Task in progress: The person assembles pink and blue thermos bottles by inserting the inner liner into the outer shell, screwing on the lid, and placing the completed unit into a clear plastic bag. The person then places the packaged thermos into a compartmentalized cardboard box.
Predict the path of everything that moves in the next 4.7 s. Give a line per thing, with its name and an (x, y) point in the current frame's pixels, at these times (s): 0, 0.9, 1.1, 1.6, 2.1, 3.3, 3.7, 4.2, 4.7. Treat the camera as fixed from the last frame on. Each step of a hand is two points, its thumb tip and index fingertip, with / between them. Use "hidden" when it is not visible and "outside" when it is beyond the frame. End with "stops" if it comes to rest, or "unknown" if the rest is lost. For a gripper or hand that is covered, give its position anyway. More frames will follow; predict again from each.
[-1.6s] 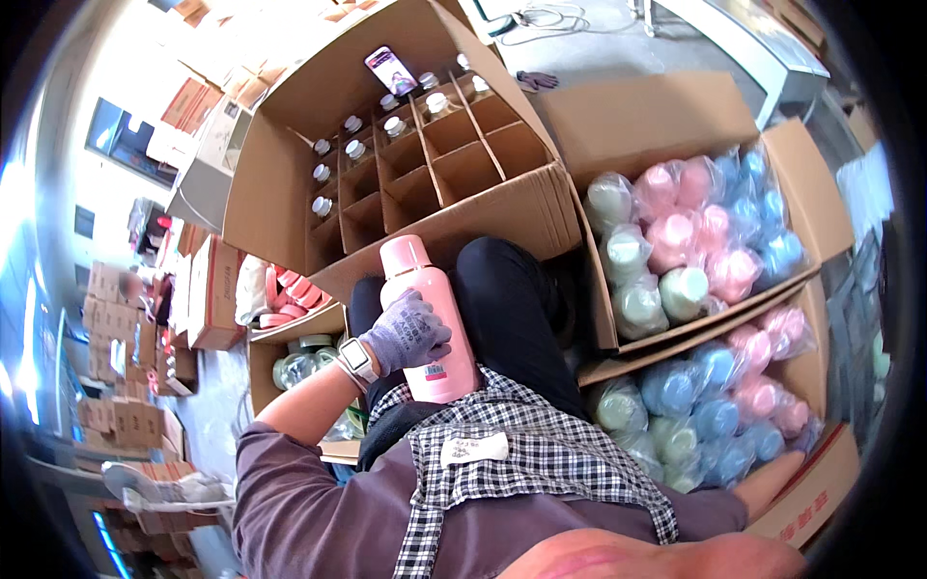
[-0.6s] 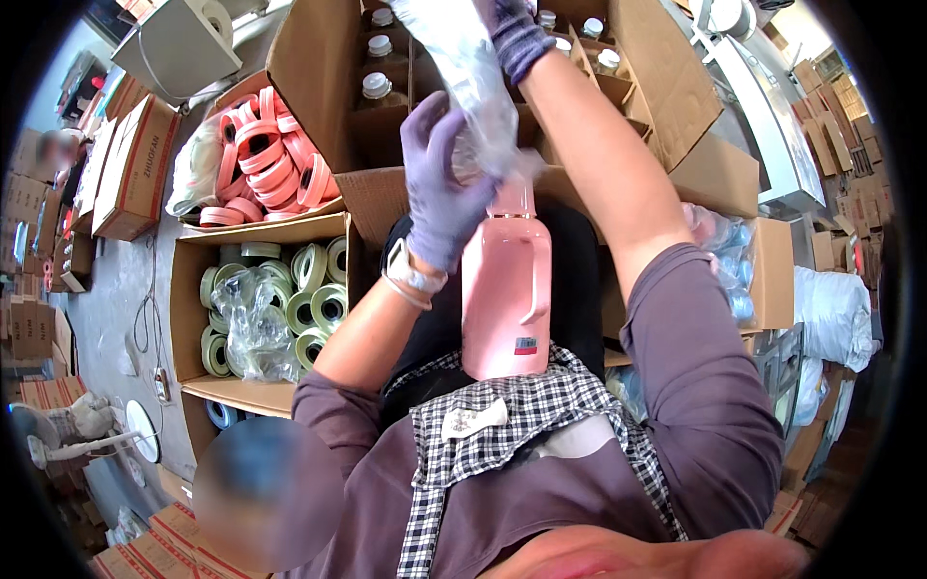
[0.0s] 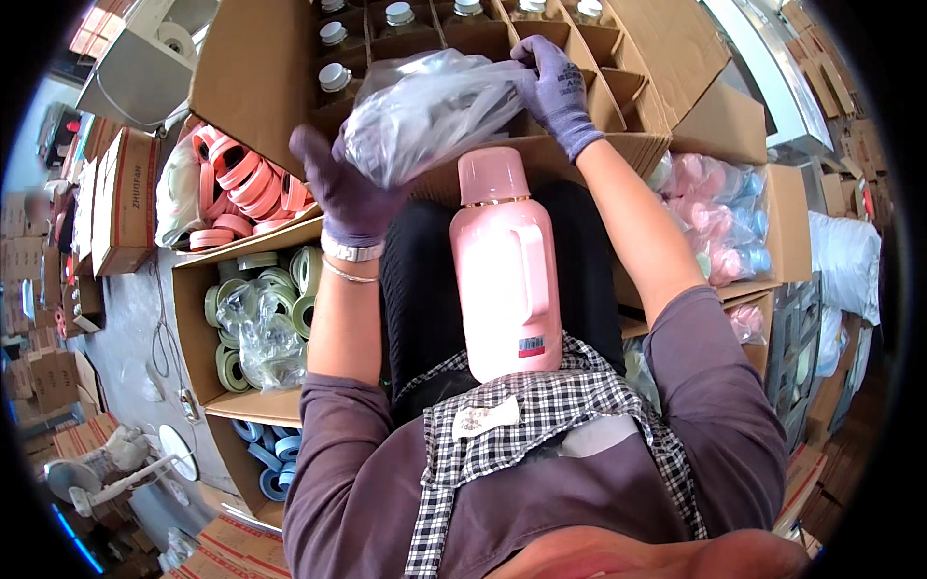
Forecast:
pink thermos: (505, 268) (506, 275) (510, 288) (613, 265) (752, 329) hidden hidden hidden hidden
clear plastic bag: (427, 113) (479, 231) (501, 281) (629, 263) (755, 327) hidden hidden hidden hidden
pink thermos shell with handle: hidden hidden hidden hidden hidden (781, 346) (660, 269) (504, 229) (538, 257)
pink thermos cup lid: hidden hidden hidden hidden hidden (793, 400) (716, 323) (620, 82) (616, 94)
silver glass thermos liner: (335, 81) (335, 81) (335, 81) (335, 81) (335, 81) (335, 81) (335, 81) (335, 81) (369, 83)
left hand: (338, 132)/(395, 92) (463, 388)/(480, 381) (482, 434)/(496, 406) (534, 367)/(536, 310) (590, 277)/(588, 239) (692, 286)/(653, 230) (623, 267)/(610, 218) (487, 270)/(457, 277) (541, 265)/(512, 266)
right hand: (511, 69)/(513, 58) (574, 377)/(567, 369) (573, 351)/(592, 326) (637, 303)/(624, 296) (735, 347)/(738, 351) (787, 401)/(807, 396) (720, 308)/(723, 268) (604, 82)/(616, 59) (371, 99)/(360, 80)

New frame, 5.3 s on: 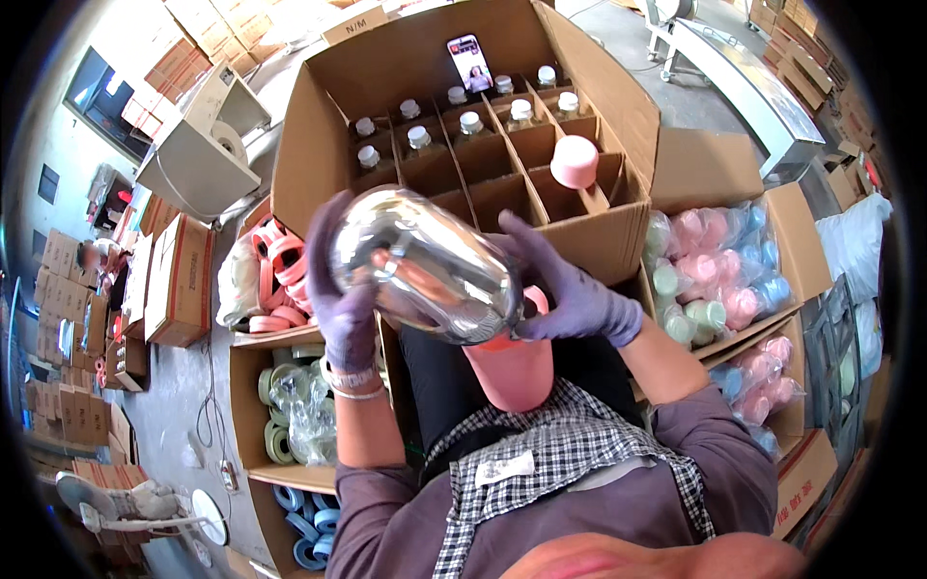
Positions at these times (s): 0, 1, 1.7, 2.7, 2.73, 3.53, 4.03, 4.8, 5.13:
pink thermos shell with handle: (510, 362) (475, 353) (444, 371) (395, 326) (388, 329) (415, 333) (510, 325) (522, 341) (503, 347)
pink thermos cup lid: (574, 161) (574, 161) (574, 161) (574, 161) (574, 161) (540, 329) hidden hidden (517, 405)
silver glass thermos liner: (426, 265) hidden (493, 355) (466, 314) (462, 313) (453, 334) (444, 354) (475, 307) hidden
pink thermos base ring: hidden hidden hidden hidden hidden hidden (295, 370) (355, 280) (342, 331)
left hand: (377, 285)/(334, 213) (405, 392)/(425, 363) (446, 334)/(462, 310) (358, 378)/(372, 348) (352, 383)/(363, 354) (358, 410)/(352, 376) (452, 436)/(429, 409) (332, 281)/(307, 265) (316, 368)/(314, 343)
right hand: (512, 331)/(505, 213) (551, 395)/(567, 308) (463, 405)/(446, 322) (481, 277)/(466, 213) (477, 248)/(460, 193) (539, 338)/(513, 342) (571, 303)/(536, 293) (518, 343)/(514, 306) (475, 360)/(454, 312)

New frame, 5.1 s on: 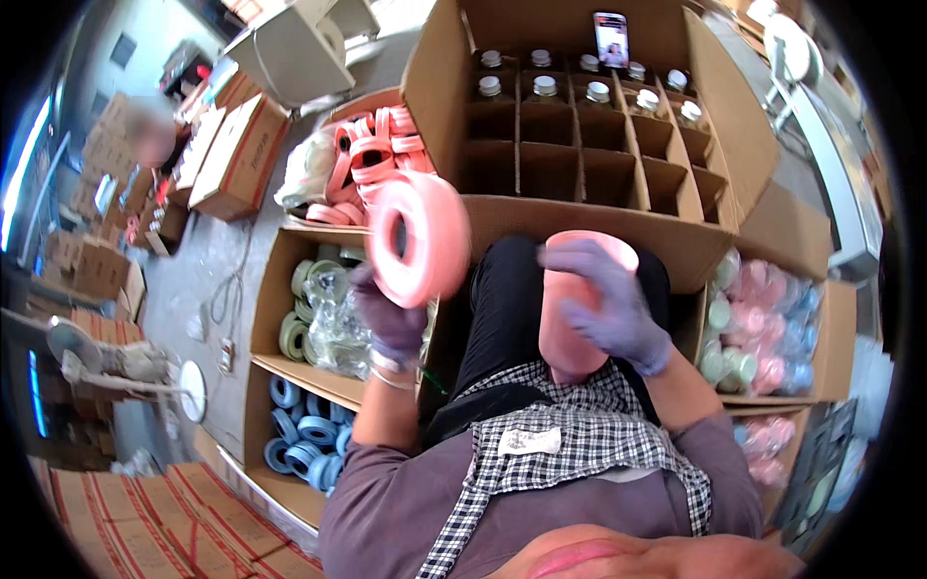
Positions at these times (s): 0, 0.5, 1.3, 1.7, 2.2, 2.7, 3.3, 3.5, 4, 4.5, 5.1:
pink thermos shell with handle: (577, 311) (589, 345) (589, 345) (589, 345) (582, 318) (584, 320) (572, 298) (577, 327) (628, 340) (603, 371) (627, 342)
pink thermos base ring: (419, 239) (548, 268) (608, 237) (610, 255) (587, 244) (591, 253) (596, 224) (607, 273) (680, 306) (658, 375) (679, 305)
left hand: (386, 264)/(390, 239) (577, 361)/(576, 295) (622, 330)/(614, 246) (617, 324)/(646, 295) (578, 270)/(589, 228) (588, 281)/(594, 251) (534, 232)/(529, 228) (601, 269)/(594, 257) (602, 385)/(594, 304) (576, 377)/(609, 318) (620, 399)/(615, 327)
right hand: (560, 310)/(558, 255) (562, 292)/(573, 235) (591, 262)/(622, 201) (614, 233)/(581, 196) (615, 272)/(608, 232) (635, 249)/(598, 245) (630, 239)/(625, 210) (639, 336)/(629, 302) (655, 272)/(667, 255) (636, 392)/(622, 310) (654, 293)/(650, 263)

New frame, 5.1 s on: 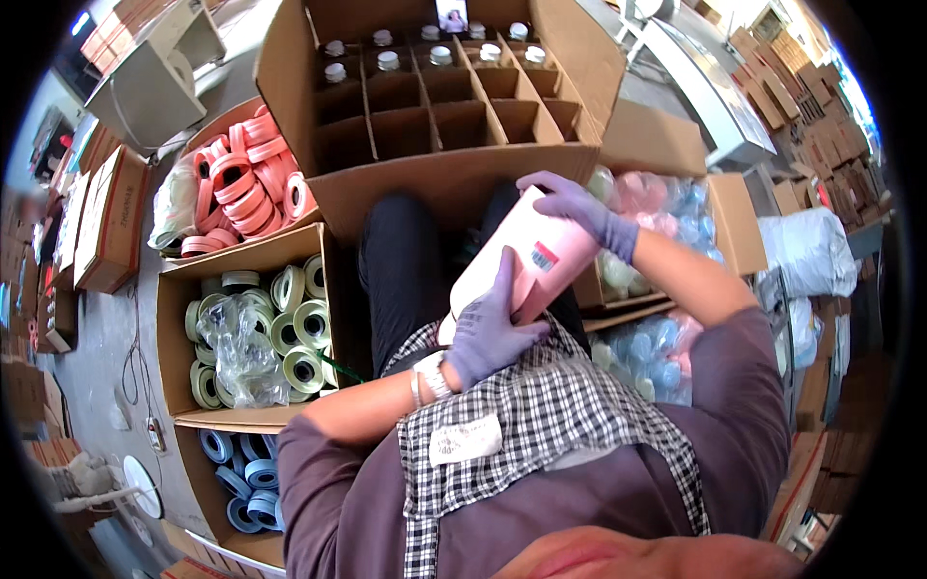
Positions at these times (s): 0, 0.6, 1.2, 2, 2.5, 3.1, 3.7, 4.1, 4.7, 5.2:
pink thermos shell with handle: (521, 268) (517, 293) (498, 294) (469, 264) (458, 272) (453, 280) (489, 255) (473, 256) stops
pink thermos cup lid: hidden hidden hidden (439, 175) (429, 179) (417, 194) (457, 178) stops
pink thermos base ring: (561, 211) (561, 263) (561, 253) hidden hidden hidden hidden hidden hidden hidden
clear plastic bag: hidden hidden hidden hidden hidden (666, 239) (760, 153) (566, 74) (438, 90) (457, 88)
left hand: (536, 321)/(504, 255) (484, 322)/(465, 262) (487, 317)/(480, 254) (480, 287)/(464, 277) (479, 295)/(460, 288) (490, 303)/(474, 296) (536, 282)/(532, 264) (615, 239)/(577, 139) (375, 114)/(392, 99) (379, 131)/(390, 131)
right hand: (531, 207)/(519, 186) (564, 329)/(534, 211) (576, 268)/(563, 236) (496, 275)/(492, 257) (578, 258)/(573, 249) (678, 228)/(680, 238) (809, 178)/(781, 127) outside (454, 129)/(459, 116) (486, 89)/(489, 92)

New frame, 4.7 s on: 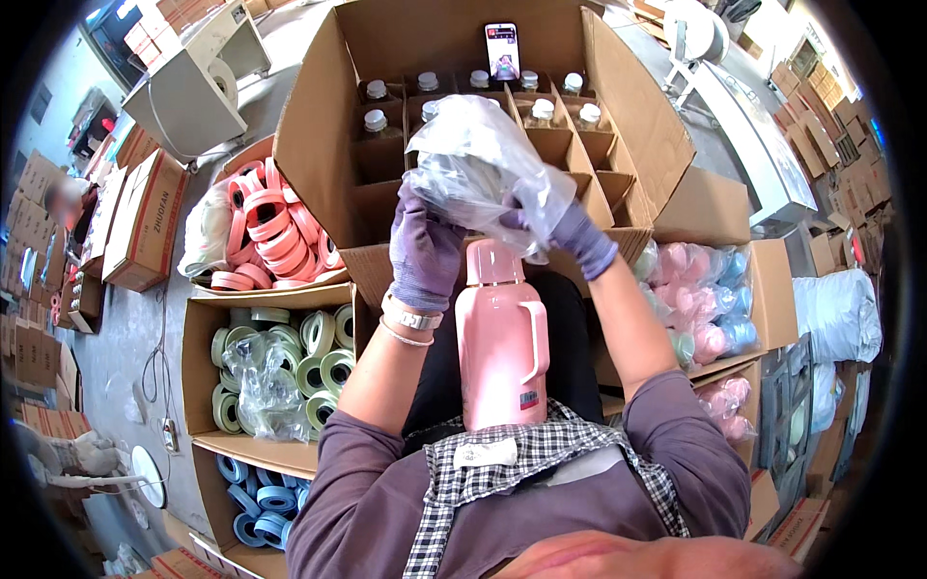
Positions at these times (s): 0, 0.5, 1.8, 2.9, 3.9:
pink thermos shell with handle: (501, 355) (501, 355) (501, 355) (519, 361) (731, 440)
pink thermos cup lid: (494, 263) (494, 263) (494, 263) (524, 255) (752, 437)
clear plastic bag: (485, 166) (511, 164) (544, 229) (522, 344) (736, 439)
left hand: (415, 191)/(435, 174) (420, 205)/(431, 203) (436, 234)/(449, 236) (484, 461)/(482, 448) (548, 379)/(536, 332)
right hand: (499, 212)/(506, 196) (537, 177)/(541, 177) (578, 249)/(573, 240) (539, 318)/(573, 305) (726, 455)/(727, 459)

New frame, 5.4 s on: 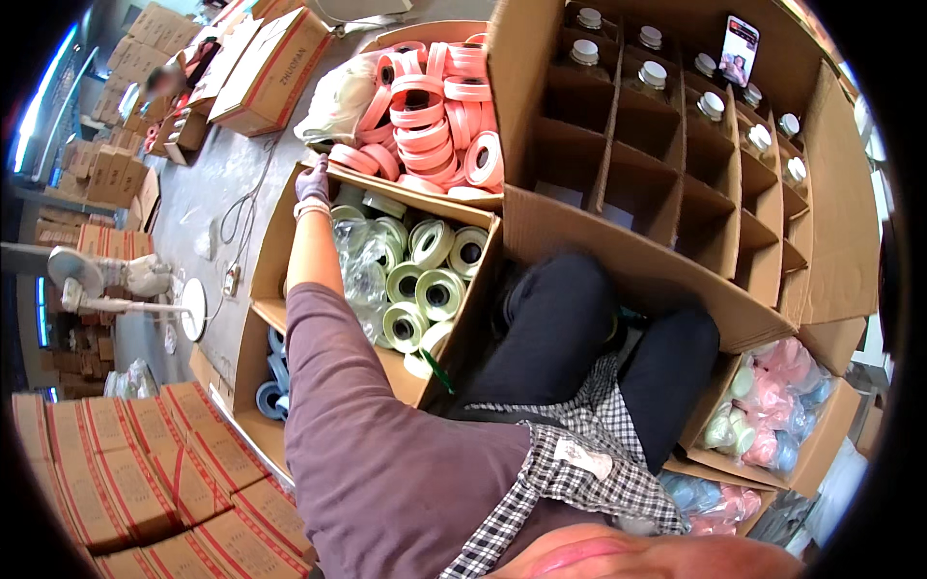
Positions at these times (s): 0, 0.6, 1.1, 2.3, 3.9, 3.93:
bagged pale green thermos: (338, 101) (351, 99) (322, 380) (797, 458) (786, 457) (786, 457)
left hand: (327, 154)/(313, 169) (303, 95)/(314, 95) (190, 418)/(221, 298) (624, 240)/(627, 225) (545, 233)/(544, 214) (543, 232)/(543, 216)
right hand: (751, 512)/(759, 515) (780, 483)/(794, 476) (649, 378)/(624, 369) (781, 466)/(777, 470) (761, 478)/(772, 485) (760, 467)/(773, 472)

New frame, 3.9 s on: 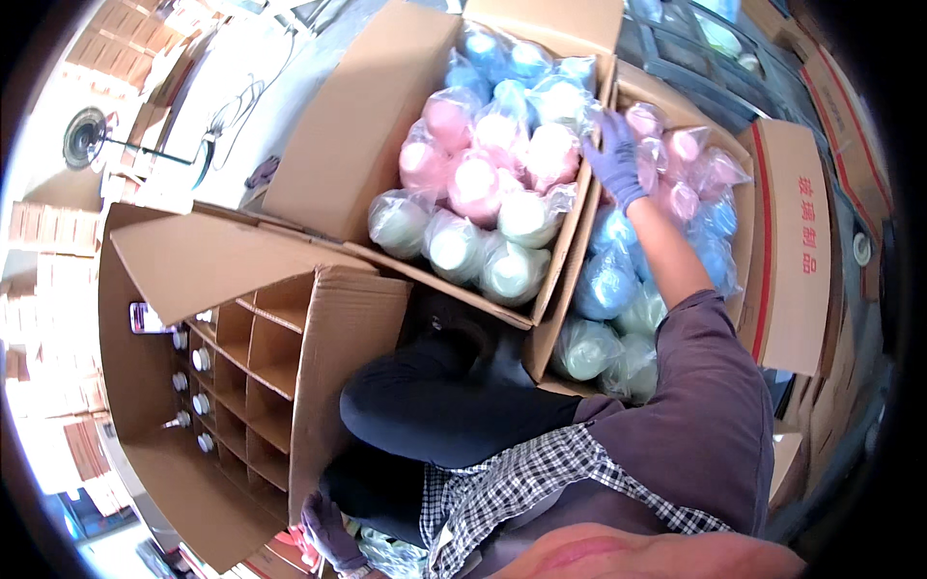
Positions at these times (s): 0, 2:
bagged pale green thermos: (563, 101) (482, 30)
cardboard box of bagged thermoses: (482, 166) (412, 117)
left hand: (314, 509)/(311, 496) (341, 530)/(337, 522)
right hand: (583, 146)/(589, 120) (527, 111)/(536, 86)

